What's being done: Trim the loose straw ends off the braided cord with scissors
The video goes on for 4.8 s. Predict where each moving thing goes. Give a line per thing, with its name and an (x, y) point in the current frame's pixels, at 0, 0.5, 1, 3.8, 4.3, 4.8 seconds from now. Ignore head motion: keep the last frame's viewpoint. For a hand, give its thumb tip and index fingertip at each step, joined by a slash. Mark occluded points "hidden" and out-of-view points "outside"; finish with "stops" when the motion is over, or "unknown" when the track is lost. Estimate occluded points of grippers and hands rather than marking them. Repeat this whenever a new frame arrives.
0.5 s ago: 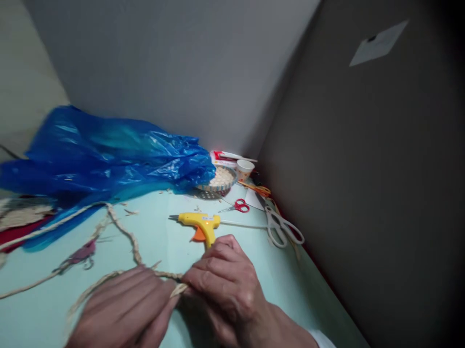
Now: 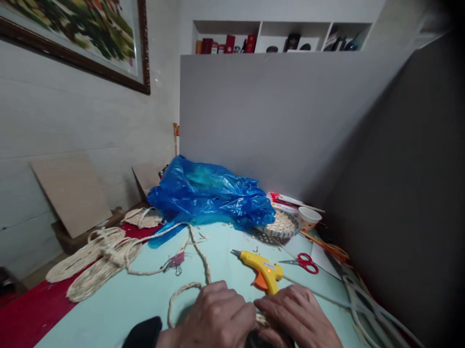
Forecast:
braided straw cord: (259, 318) (258, 313) (255, 318) hidden (210, 266) (208, 267)
left hand: (245, 307)/(245, 335) (251, 320)/(250, 319) (231, 308)/(254, 329) unknown

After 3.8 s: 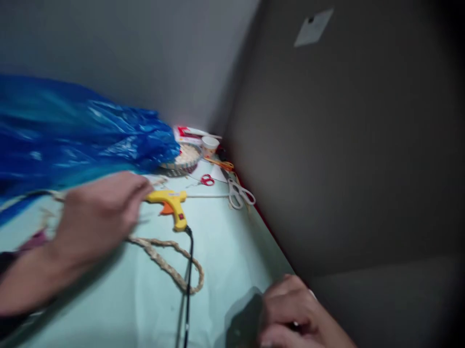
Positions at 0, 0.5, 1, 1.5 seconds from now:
right hand: (252, 340)/outside (61, 340)/(50, 288) (172, 202)/(168, 213) (178, 206)/(191, 217)

